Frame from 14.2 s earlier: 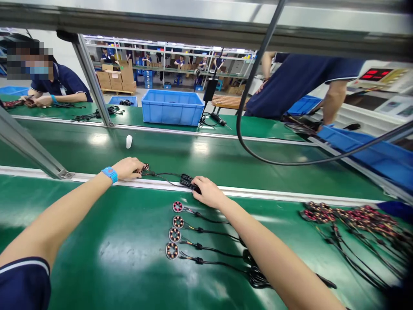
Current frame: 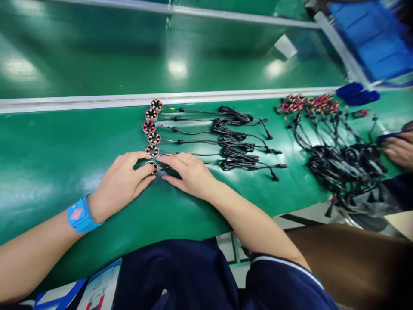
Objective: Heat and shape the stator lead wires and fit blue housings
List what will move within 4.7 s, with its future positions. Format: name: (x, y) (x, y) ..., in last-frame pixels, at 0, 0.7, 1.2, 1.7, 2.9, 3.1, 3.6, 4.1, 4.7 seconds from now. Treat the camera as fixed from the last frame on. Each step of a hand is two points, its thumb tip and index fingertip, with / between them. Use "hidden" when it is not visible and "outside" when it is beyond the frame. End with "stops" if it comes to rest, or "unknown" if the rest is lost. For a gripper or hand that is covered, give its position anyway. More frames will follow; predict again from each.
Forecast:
copper-wound stator with black cable: (152, 169) (157, 181) (152, 187) stops
copper-wound stator with black cable: (152, 151) (152, 151) (153, 151) (149, 164) (152, 177) stops
copper-wound stator with black cable: (154, 139) (154, 139) (154, 139) (154, 139) (151, 143) (151, 145) (152, 154) stops
left hand: (152, 176)/(152, 172) (158, 188)/(157, 176) (152, 166)/(151, 153) (152, 169)/(147, 159) (156, 151)/(151, 146) (157, 154)/(152, 144) (156, 162)/(154, 141) (153, 138)/(149, 132) (149, 138)/(152, 125)
right hand: (163, 176)/(158, 160) (172, 175)/(161, 168) (174, 170)/(165, 147) (162, 171)/(161, 166) (163, 153)/(158, 141) (163, 145)/(162, 148) (170, 149)/(161, 136) (166, 120)/(156, 120) (162, 138)/(164, 136)

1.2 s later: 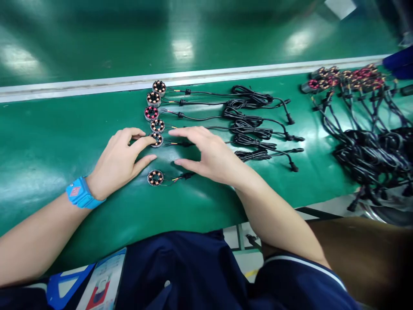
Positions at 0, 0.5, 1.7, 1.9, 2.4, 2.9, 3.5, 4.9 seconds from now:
copper-wound stator with black cable: (156, 139) (152, 154) (156, 168) stops
copper-wound stator with black cable: (157, 126) (157, 126) (153, 131) (153, 134) (155, 144) stops
red-wound stator with black cable: (152, 113) (152, 113) (152, 113) (152, 113) (152, 113) (150, 117) (151, 120) (151, 128)
left hand: (155, 156)/(154, 142) (156, 159)/(149, 149) (159, 140)/(154, 135) (160, 143)/(154, 132) (160, 152)/(157, 129) (156, 125)/(151, 119) (151, 126)/(154, 110) (154, 109)/(154, 100)
right hand: (179, 160)/(168, 135) (166, 161)/(165, 156) (167, 142)/(161, 129) (166, 133)/(165, 136) (174, 137)/(164, 122) (170, 103)/(158, 104) (165, 124)/(167, 122) (168, 115)/(163, 103)

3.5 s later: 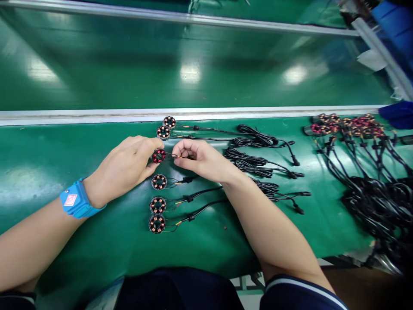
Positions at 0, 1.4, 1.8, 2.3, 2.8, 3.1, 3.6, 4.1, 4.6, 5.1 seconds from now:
red-wound stator with black cable: (159, 156) (158, 167) stops
copper-wound stator with black cable: (164, 133) (162, 138) (167, 143) (160, 153) stops
copper-wound stator with black cable: (169, 122) (169, 122) (169, 122) (169, 122) (167, 126) (172, 131) (171, 130) (171, 132) (170, 130) (161, 138)
left hand: (158, 162)/(163, 149) (163, 144)/(163, 136) (167, 150)/(166, 137) (168, 134)/(168, 118) (168, 133)/(173, 111) (172, 136)/(178, 118) (177, 135)/(175, 119) (178, 140)/(175, 120) (175, 137)/(174, 117) (170, 148)/(163, 141)
right hand: (172, 163)/(174, 160) (175, 149)/(172, 138) (179, 138)/(176, 142) (193, 129)/(185, 115) (180, 135)/(178, 128) (185, 125)/(183, 128) (186, 140)/(182, 119) (184, 141)/(182, 121) (191, 123)/(184, 126) (192, 133)/(186, 122)

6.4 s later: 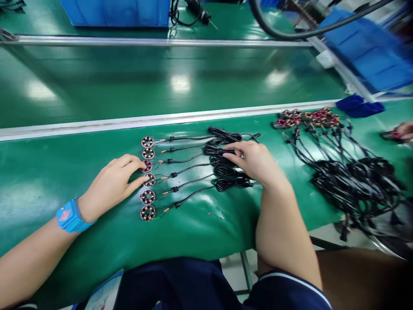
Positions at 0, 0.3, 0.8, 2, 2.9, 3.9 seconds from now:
copper-wound stator with black cable: (148, 213) (148, 213) (148, 213) (147, 208) (150, 205) (131, 166)
copper-wound stator with black cable: (148, 197) (148, 197) (148, 197) (147, 191) hidden (142, 159)
copper-wound stator with black cable: (150, 180) (150, 180) (150, 180) (150, 180) hidden (140, 150)
red-wound stator with black cable: (146, 166) (150, 166) (150, 166) (148, 165) hidden (152, 146)
copper-wound stator with black cable: (148, 153) (148, 153) (148, 153) (148, 153) (149, 153) (157, 135)
copper-wound stator with black cable: (147, 142) (147, 142) (147, 142) (147, 142) (149, 143) (164, 129)
left hand: (148, 178)/(145, 170) (149, 177)/(147, 170) (148, 176)/(145, 168) (147, 220)/(138, 215) (170, 224)/(159, 168) (124, 160)/(124, 123)
right hand: (224, 154)/(223, 150) (235, 153)/(235, 151) (235, 152)/(235, 154) (237, 154)/(237, 148) (220, 142)/(223, 127) (213, 214)/(227, 174)

